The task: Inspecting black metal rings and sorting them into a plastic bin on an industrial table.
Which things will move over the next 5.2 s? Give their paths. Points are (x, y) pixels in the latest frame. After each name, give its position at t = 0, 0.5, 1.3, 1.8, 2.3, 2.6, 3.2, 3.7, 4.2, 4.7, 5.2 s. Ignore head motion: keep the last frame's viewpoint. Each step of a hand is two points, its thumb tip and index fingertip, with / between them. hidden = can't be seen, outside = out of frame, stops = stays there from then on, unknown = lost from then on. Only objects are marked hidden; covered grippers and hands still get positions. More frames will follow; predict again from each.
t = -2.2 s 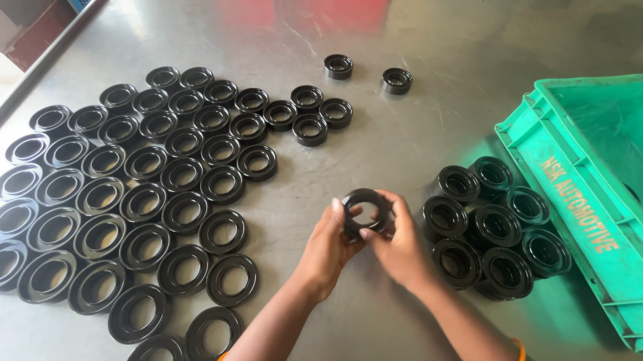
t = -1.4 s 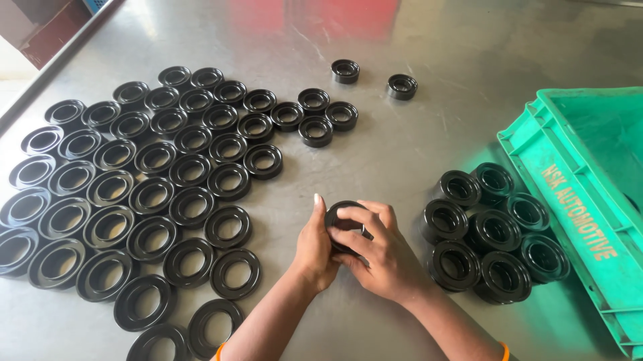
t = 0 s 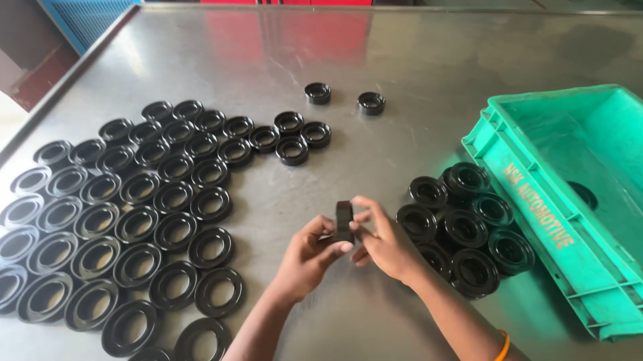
black metal ring: (345, 222) (353, 226) (346, 222) (353, 226) (324, 235) (326, 236) (419, 180) stops
black metal ring: (291, 149) (291, 149) (291, 149) (291, 149) (291, 149) (291, 149) (285, 147) (335, 191) (358, 233) (359, 234) (349, 223)
left hand: (345, 239)/(340, 233) (354, 252)/(357, 243) (335, 227)/(351, 231) (338, 226)/(356, 229) (284, 217)/(336, 217) (289, 213)/(335, 220) (295, 179)/(287, 153) (330, 196)/(329, 198) (362, 256)/(358, 253) (366, 254)/(365, 250) (334, 228)/(354, 232)
right hand: (357, 220)/(356, 197) (363, 226)/(348, 206) (358, 227)/(351, 200) (353, 227)/(356, 224) (333, 254)/(328, 224) (333, 266)/(332, 250) (405, 196)/(420, 196) (377, 210)/(378, 191) (367, 232)/(352, 208) (374, 233)/(355, 208) (364, 228)/(352, 211)

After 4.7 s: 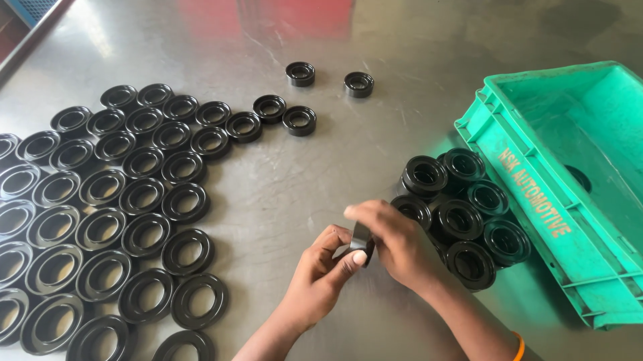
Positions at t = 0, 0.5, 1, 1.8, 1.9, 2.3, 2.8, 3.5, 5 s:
black metal ring: (361, 241) (349, 229) (355, 227) (332, 243) (361, 225) (494, 203) (485, 195) stops
black metal ring: (298, 119) (298, 119) (298, 119) (298, 119) (298, 119) (298, 119) (293, 121) (351, 217) (339, 223)
left hand: (365, 258)/(364, 253) (330, 230)/(352, 233) (330, 230)/(348, 223) (297, 219)/(340, 228) (306, 220)/(342, 228) (338, 234)/(339, 226) (296, 150)/(292, 121) (354, 234)/(355, 229) (312, 214)/(337, 220)
right hand: (373, 233)/(352, 206) (362, 229)/(349, 210) (351, 240)/(348, 217) (341, 273)/(343, 257) (368, 256)/(378, 243) (477, 215)/(498, 214) (462, 206)/(472, 202) (348, 212)/(340, 192) (349, 211)/(341, 208)

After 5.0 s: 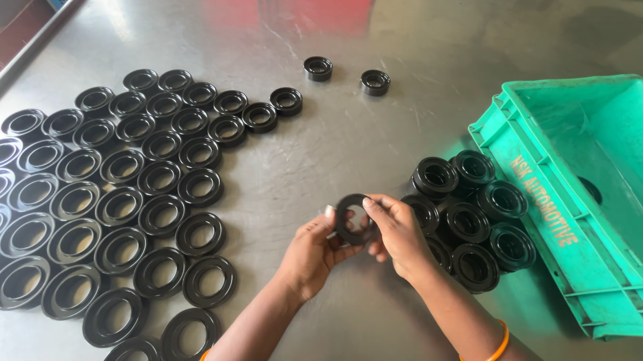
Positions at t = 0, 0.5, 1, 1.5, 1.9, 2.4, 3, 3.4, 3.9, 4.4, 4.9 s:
black metal ring: (355, 219) (313, 220) (334, 242) (480, 228) (463, 222) (470, 216) stops
black metal ring: (200, 235) (200, 235) (200, 235) (209, 230) (202, 245) (345, 218) (360, 218) (358, 219) (357, 217) (321, 215) (349, 222)
left hand: (327, 207)/(351, 216) (278, 200)/(329, 197) (305, 206)/(344, 221) (240, 226)/(210, 233) (225, 235)/(224, 235) (351, 237)/(350, 229) (362, 246)/(367, 239) (362, 244)/(365, 240) (336, 211)/(361, 217) (283, 197)/(334, 197) (306, 212)/(316, 226)
right hand: (364, 207)/(356, 204) (335, 247)/(329, 228) (340, 276)/(344, 261) (461, 242)/(477, 245) (446, 232)/(460, 229) (348, 213)/(337, 208) (363, 223)/(351, 195) (360, 228)/(349, 201) (371, 202)/(360, 204) (339, 245)/(334, 223) (345, 256)/(358, 238)

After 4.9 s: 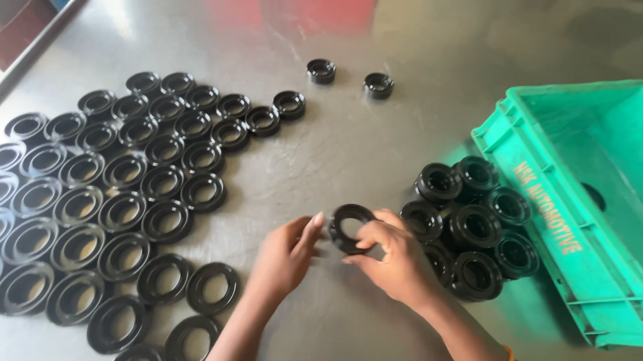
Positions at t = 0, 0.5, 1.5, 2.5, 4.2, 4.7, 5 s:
black metal ring: (353, 229) (420, 215) (427, 217) stops
black metal ring: (212, 288) (211, 281) (352, 249) (345, 234) (547, 249) (527, 250) (527, 250)
black metal ring: (163, 279) (163, 279) (163, 279) (163, 279) (213, 255) (381, 231) (368, 232)
left hand: (308, 217)/(318, 231) (235, 298)/(201, 291) (353, 268)/(358, 257) (319, 231)/(346, 235) (264, 268)/(256, 258) (382, 257)/(377, 244) (370, 255)/(366, 247)
right hand: (348, 262)/(362, 245) (400, 236)/(420, 238) (354, 236)/(343, 215) (359, 226)/(345, 215) (531, 268)/(547, 268) (374, 236)/(364, 207) (370, 227)/(361, 210)

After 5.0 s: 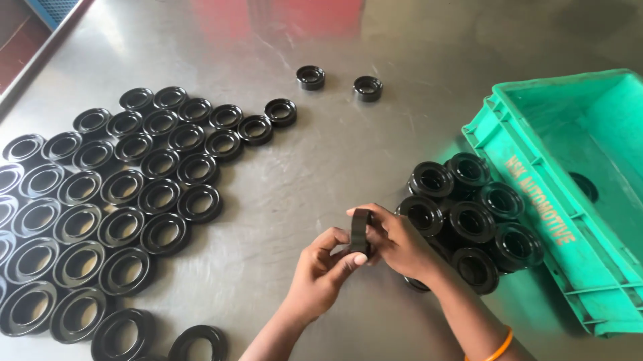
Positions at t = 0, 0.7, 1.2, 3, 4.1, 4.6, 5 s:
black metal ring: (360, 233) (366, 238) (355, 228) (481, 254) (486, 270) stops
black metal ring: (198, 349) (198, 349) (198, 349) (231, 315) (363, 255) (353, 249) (354, 249)
left hand: (363, 256)/(360, 248) (368, 263)/(366, 254) (327, 227)/(354, 229) (259, 314)/(245, 301) (356, 270)/(358, 260) (329, 246)/(346, 246) (333, 247)/(352, 245)
right hand: (363, 228)/(353, 211) (368, 237)/(352, 217) (367, 213)/(360, 225) (454, 271)/(471, 268) (357, 238)/(345, 215) (352, 241)/(343, 220) (346, 238)/(347, 234)

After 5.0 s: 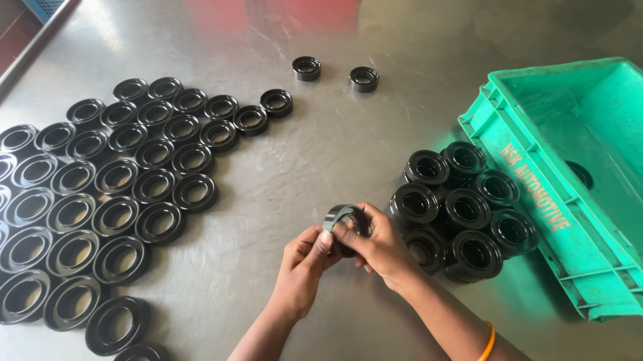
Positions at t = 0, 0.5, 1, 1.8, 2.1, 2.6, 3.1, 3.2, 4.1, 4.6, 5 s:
black metal ring: (476, 254) (476, 254) (476, 254) (495, 253) (519, 243) outside outside outside outside stops
black metal ring: (346, 229) (314, 245) (402, 253) (440, 248) (473, 240) (581, 233) outside (625, 195) (628, 208) (623, 201) (637, 205)
stack of black metal rings: (474, 257) (474, 257) (474, 257) (482, 259) (503, 245) outside outside outside outside stops
stack of black metal rings: (423, 251) (423, 251) (423, 251) (424, 252) (444, 240) (525, 241) (600, 201) (585, 210) (584, 222) (587, 219) (597, 223)
black metal ring: (579, 175) (579, 175) (579, 175) (579, 175) (579, 175) (579, 175) (579, 175) (579, 175) (579, 175) (608, 185) (606, 250)
left hand: (328, 233)/(347, 231) (272, 221)/(323, 211) (325, 242)/(344, 235) (420, 280)/(456, 237) (438, 266)/(479, 225) (523, 260)/(518, 196) (611, 218)/(621, 190) (593, 227)/(597, 218) (601, 237)/(585, 213) (598, 237)/(579, 221) (605, 235)/(593, 221)
right hand: (341, 225)/(342, 221) (325, 261)/(318, 230) (377, 286)/(397, 283) (452, 284)/(465, 242) (467, 262)/(469, 213) outside (613, 238)/(608, 221) (612, 243)/(596, 231) (628, 199)/(610, 186) (612, 192)/(604, 174) (630, 237)/(610, 240)

